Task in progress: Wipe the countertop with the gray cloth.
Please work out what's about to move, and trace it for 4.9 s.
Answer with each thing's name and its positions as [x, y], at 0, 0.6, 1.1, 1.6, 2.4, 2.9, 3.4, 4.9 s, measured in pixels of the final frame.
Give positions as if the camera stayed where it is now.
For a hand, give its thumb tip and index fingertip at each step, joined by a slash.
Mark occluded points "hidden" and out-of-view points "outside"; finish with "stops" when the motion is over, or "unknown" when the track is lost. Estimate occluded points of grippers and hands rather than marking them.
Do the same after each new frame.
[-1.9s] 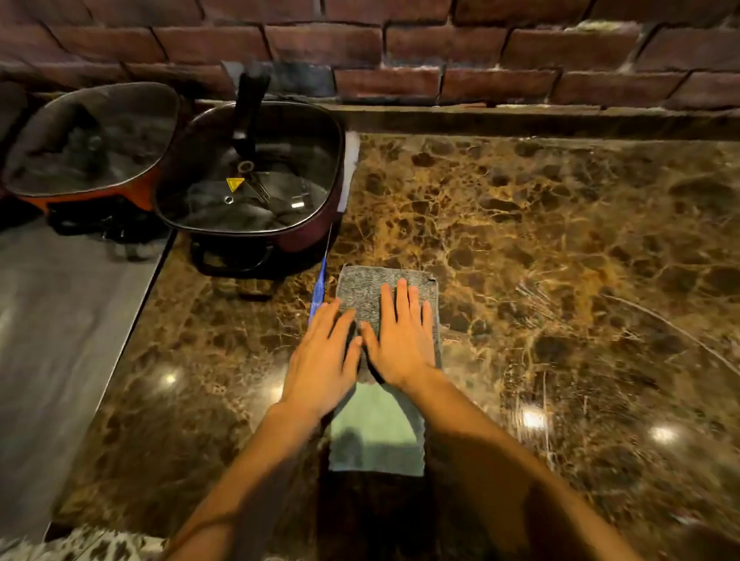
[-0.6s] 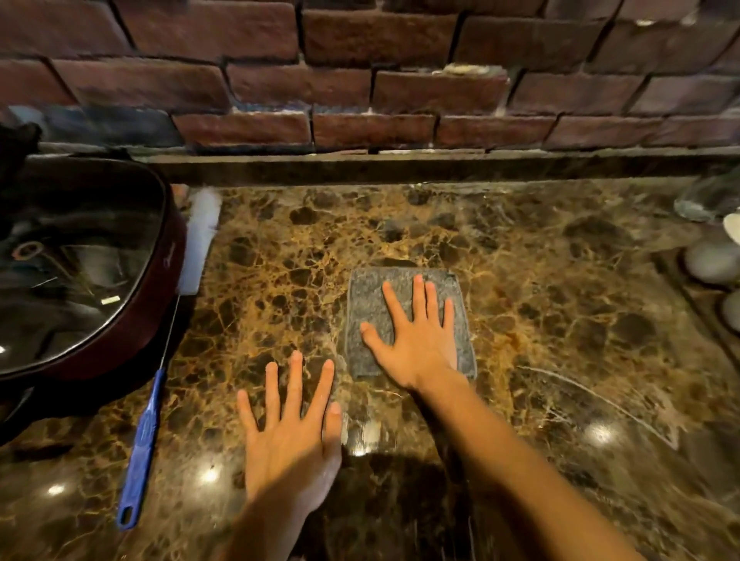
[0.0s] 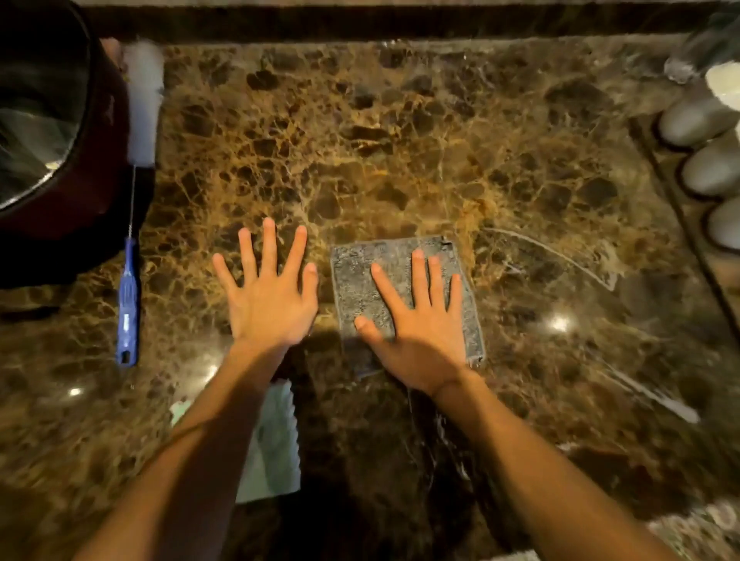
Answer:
gray cloth: [405, 305] [437, 458] [432, 224] [464, 326] [509, 363] [487, 183] [527, 393] [614, 342]
left hand: [307, 264]/[295, 227] [311, 266]/[297, 231] [309, 265]/[296, 230] [313, 266]/[303, 231] [408, 292]/[399, 251] [412, 289]/[403, 249] stops
right hand: [360, 317]/[378, 264] [388, 473]/[410, 406] [390, 225]/[413, 188] [422, 333]/[439, 283] [461, 370]/[483, 317] [448, 179]/[467, 148] [484, 405]/[506, 350] [575, 348]/[590, 301]

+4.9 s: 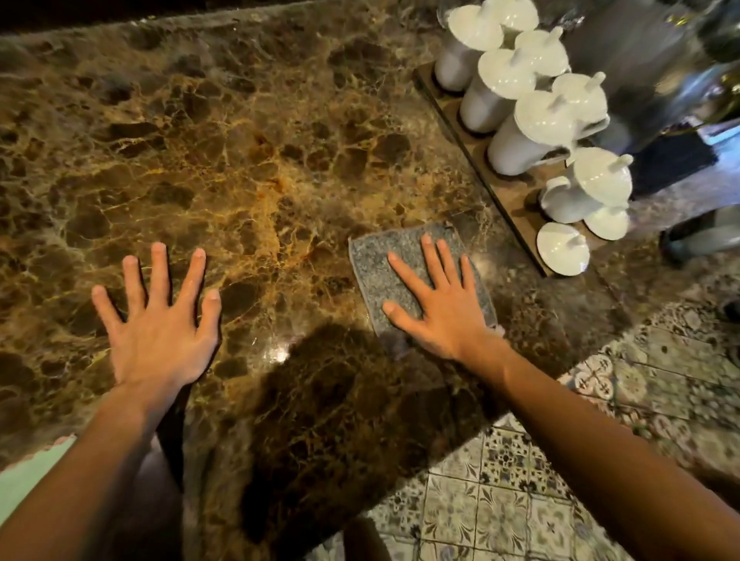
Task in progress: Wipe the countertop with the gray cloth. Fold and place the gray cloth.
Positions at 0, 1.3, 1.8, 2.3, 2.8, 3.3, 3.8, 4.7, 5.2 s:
gray cloth: [421, 287] [365, 137] [462, 347] [458, 357] [333, 167] [311, 295] [326, 372] [194, 359] outside
left hand: [209, 290]/[194, 253] [211, 294]/[194, 254] [212, 297]/[201, 264] [209, 290]/[193, 254] [212, 289]/[195, 249] [215, 301]/[197, 267] [267, 338]/[255, 325] [73, 357]/[61, 348] outside
right hand: [389, 302]/[396, 254] [325, 140]/[339, 110] [426, 361]/[437, 309] [414, 367]/[429, 316] [279, 167]/[301, 131] [258, 320]/[271, 261] [336, 325]/[348, 282] [260, 264]/[237, 261] outside

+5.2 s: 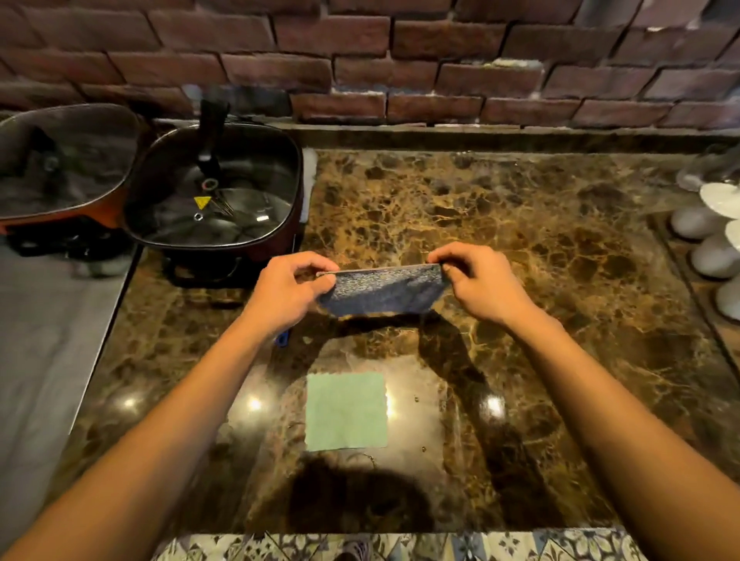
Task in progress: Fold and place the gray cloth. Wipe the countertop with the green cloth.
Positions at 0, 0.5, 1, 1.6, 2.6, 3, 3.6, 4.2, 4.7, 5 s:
gray cloth: [383, 289] [368, 313] [366, 315] stops
green cloth: [347, 411] [347, 411] [347, 411] [347, 411] [462, 433] [457, 454] [470, 453] [465, 314] [460, 258] [476, 340]
left hand: [331, 277]/[337, 271] [325, 277]/[334, 267] [365, 311]/[357, 284] [344, 354]/[342, 322] [447, 464]/[449, 451] [444, 434]/[438, 407] [422, 410]/[412, 372] stops
right hand: [447, 267]/[428, 261] [413, 271]/[397, 262] [376, 306]/[381, 278] [372, 332]/[381, 299] [519, 454]/[504, 448] [467, 448]/[471, 416] [443, 459]/[450, 421] [441, 309]/[447, 284] [436, 261]/[442, 240] [451, 343]/[452, 316]

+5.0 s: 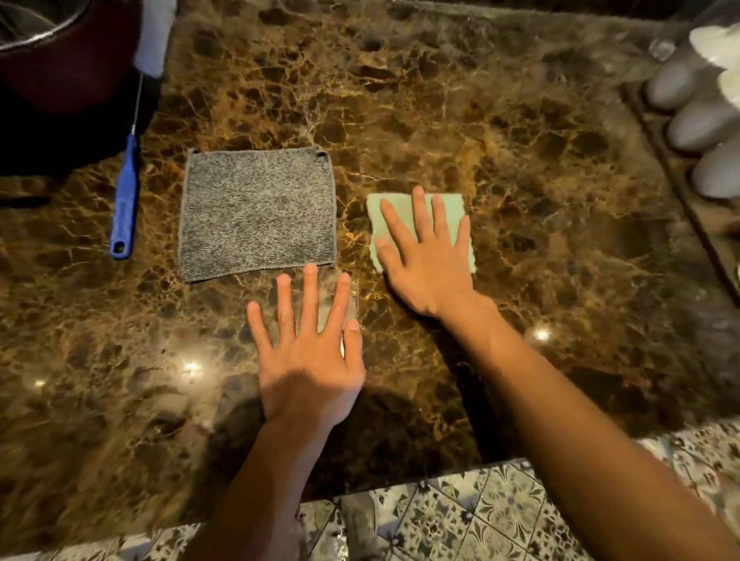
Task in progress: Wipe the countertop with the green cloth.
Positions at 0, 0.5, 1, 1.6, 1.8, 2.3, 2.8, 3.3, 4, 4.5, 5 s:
green cloth: [420, 234] [462, 399] [456, 403] [462, 289] [462, 188] [452, 106] [472, 241] [507, 409] [493, 136] [501, 147] [535, 341]
left hand: [347, 324]/[337, 278] [378, 301]/[367, 254] [406, 194]/[399, 162] stops
right hand: [385, 238]/[387, 206] [419, 406]/[425, 351] [415, 403]/[422, 360] [423, 287]/[431, 249] [430, 181]/[436, 155] [420, 106]/[426, 84] [439, 249]/[440, 214] [467, 412]/[472, 362] [462, 133]/[470, 111] [468, 146]/[474, 122] [499, 348]/[502, 305]

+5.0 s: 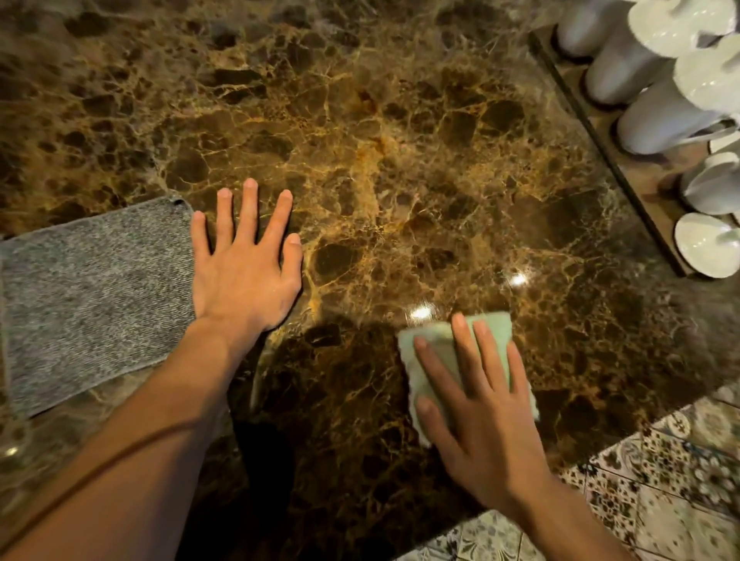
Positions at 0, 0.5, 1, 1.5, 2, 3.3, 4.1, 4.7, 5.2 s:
green cloth: [466, 377] [470, 302] [439, 119] [476, 245] [516, 376] [469, 129] [544, 286] [510, 134] [620, 378]
left hand: [292, 236]/[279, 191] [293, 236]/[280, 191] [293, 238]/[280, 192] [292, 236]/[279, 192] [313, 232]/[287, 192] [402, 268]/[385, 222] [406, 266]/[385, 222] stops
right hand: [426, 396]/[425, 342] [430, 312]/[431, 265] [402, 122]/[412, 94] [440, 256]/[439, 214] [471, 390]/[470, 337] [431, 134]/[435, 103] [502, 298]/[501, 251] [474, 138]/[474, 108] [579, 391]/[576, 339]

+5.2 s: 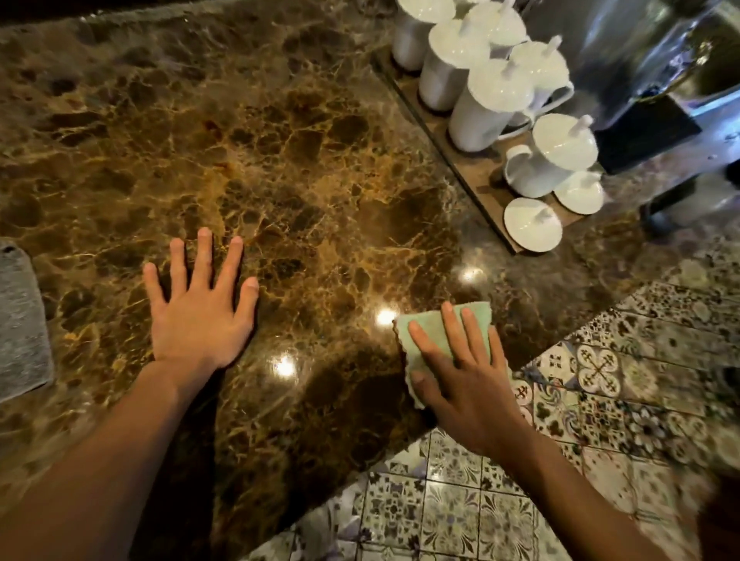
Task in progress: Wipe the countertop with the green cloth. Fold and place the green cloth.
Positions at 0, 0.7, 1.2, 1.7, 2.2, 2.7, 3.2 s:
green cloth: [451, 353] [460, 359] [431, 349] [166, 458] outside outside outside
left hand: [252, 280]/[234, 241] [425, 334]/[421, 325] [402, 332]/[400, 317] [82, 451]/[47, 427] outside outside outside
right hand: [418, 370]/[416, 324] [475, 322]/[472, 314] [478, 319]/[473, 304] [221, 382]/[209, 371] outside outside outside

